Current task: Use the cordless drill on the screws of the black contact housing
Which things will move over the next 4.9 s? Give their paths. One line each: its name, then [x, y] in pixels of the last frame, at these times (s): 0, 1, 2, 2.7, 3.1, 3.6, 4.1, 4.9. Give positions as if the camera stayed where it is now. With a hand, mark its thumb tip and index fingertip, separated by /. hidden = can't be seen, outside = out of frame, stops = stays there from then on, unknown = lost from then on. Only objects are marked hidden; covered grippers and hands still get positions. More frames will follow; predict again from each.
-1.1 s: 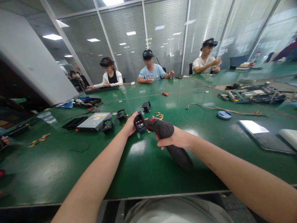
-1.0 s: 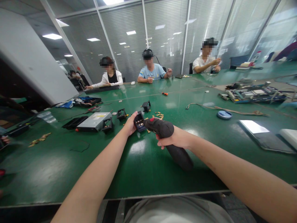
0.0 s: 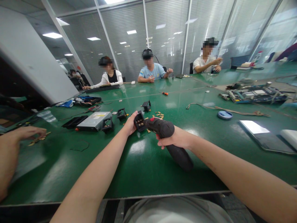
right hand: [157, 148]/[149, 122] [158, 147]/[150, 123] [158, 147]/[149, 121] [157, 147]/[149, 123] [157, 147]/[150, 129] [158, 149]/[158, 140] stops

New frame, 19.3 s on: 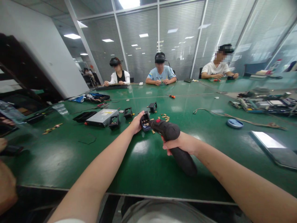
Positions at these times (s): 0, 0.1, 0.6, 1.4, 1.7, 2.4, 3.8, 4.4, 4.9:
black cordless drill: [171, 133] [171, 133] [172, 133] [175, 131] [174, 130] [172, 132] [179, 125] [174, 128] [172, 130]
right hand: [163, 150]/[163, 140] [163, 150]/[163, 140] [163, 150]/[161, 139] [164, 148]/[157, 133] [164, 148]/[157, 132] [162, 148]/[161, 141] [169, 139]/[162, 125] [164, 143]/[157, 129] [162, 145]/[156, 129]

